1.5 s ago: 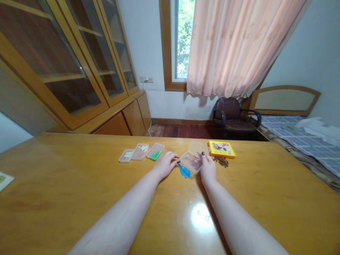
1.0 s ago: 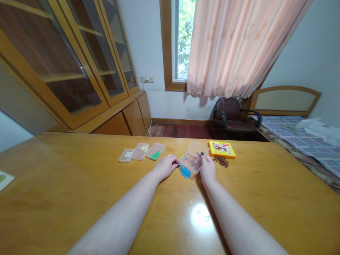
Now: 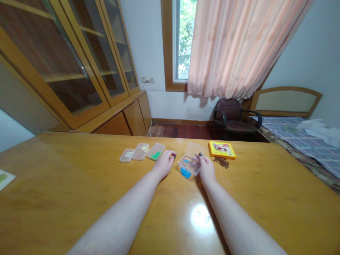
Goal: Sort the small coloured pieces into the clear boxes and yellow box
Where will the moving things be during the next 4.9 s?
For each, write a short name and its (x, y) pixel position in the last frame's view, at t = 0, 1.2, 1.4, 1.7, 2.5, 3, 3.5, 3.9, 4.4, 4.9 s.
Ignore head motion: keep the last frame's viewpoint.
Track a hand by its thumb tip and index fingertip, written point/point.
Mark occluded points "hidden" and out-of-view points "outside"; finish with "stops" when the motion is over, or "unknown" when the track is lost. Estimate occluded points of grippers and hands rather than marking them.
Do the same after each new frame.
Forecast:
left hand: (173, 158)/(177, 156) (182, 171)/(183, 168) (181, 169)/(181, 168) (181, 169)/(180, 168) (178, 167)/(179, 167) (179, 167)/(180, 167) (177, 165)/(178, 165) (176, 164)/(177, 163) (177, 158)/(179, 158) (175, 162)/(173, 162)

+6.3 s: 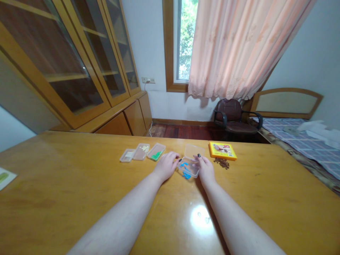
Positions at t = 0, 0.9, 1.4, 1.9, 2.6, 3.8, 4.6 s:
clear plastic box with hinged lid: (190, 163) (190, 163) (190, 163) (189, 163) (189, 163) (199, 158) (198, 158)
bunch of small blue pieces: (187, 175) (187, 175) (187, 175) (187, 175) (187, 175) (188, 176) (180, 167)
left hand: (178, 160)/(178, 159) (174, 162)/(171, 163) (181, 161)/(178, 163) (174, 161)/(170, 159) (171, 162)/(169, 164) (189, 184)/(194, 168) (185, 174)/(181, 158)
right hand: (198, 155)/(195, 157) (198, 155)/(195, 157) (198, 155)/(195, 157) (198, 155)/(195, 157) (198, 155)/(195, 157) (210, 156)/(206, 154) (208, 156)/(204, 155)

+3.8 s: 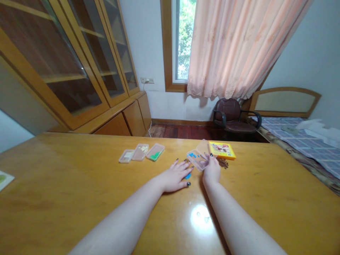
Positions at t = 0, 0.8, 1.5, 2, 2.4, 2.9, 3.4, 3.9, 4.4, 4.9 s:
clear plastic box with hinged lid: (199, 157) (197, 158) (191, 162) (191, 162) (187, 166) stops
bunch of small blue pieces: (188, 176) (180, 168) (174, 160) stops
left hand: (189, 184)/(193, 168) (184, 174)/(180, 158) (175, 163)/(170, 162) (172, 161)/(169, 163) (179, 159)/(177, 160) (173, 163)/(169, 163) (171, 162)/(169, 162) stops
right hand: (210, 156)/(205, 154) (207, 155)/(203, 154) (200, 154)/(197, 156) (200, 154)/(197, 156) (195, 156)/(191, 158) stops

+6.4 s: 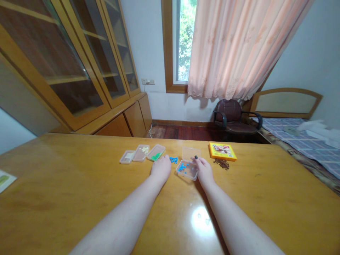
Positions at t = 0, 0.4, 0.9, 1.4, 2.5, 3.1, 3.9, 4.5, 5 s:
left hand: (169, 160)/(168, 161) (174, 159)/(176, 157) (174, 163)/(177, 160) (175, 164)/(177, 162) (174, 163)/(172, 162) (180, 162)/(181, 159) (173, 162)/(174, 161) (174, 163)/(175, 163) (172, 158)/(173, 158)

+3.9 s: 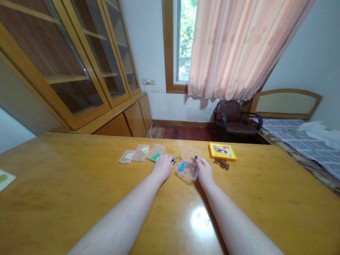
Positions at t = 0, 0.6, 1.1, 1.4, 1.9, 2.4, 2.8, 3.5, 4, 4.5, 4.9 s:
left hand: (173, 162)/(174, 161) (174, 163)/(175, 163) (172, 158)/(173, 158) (175, 158)/(175, 158) (176, 160)/(178, 158) (175, 163)/(178, 161) (176, 165)/(179, 162) (176, 160)/(180, 156) (173, 162)/(173, 162) (173, 161)/(172, 162) (179, 161)/(180, 159)

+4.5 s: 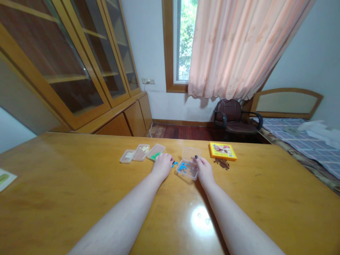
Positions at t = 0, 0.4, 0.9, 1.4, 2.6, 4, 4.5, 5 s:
bunch of small blue pieces: (175, 164) (178, 166) (182, 168) stops
left hand: (173, 161)/(172, 162) (179, 161)/(181, 159) (176, 163)/(177, 162) (175, 162)/(175, 163) (175, 162)/(177, 160) (175, 162)/(177, 162) (177, 159)/(179, 157) (177, 164)/(178, 163)

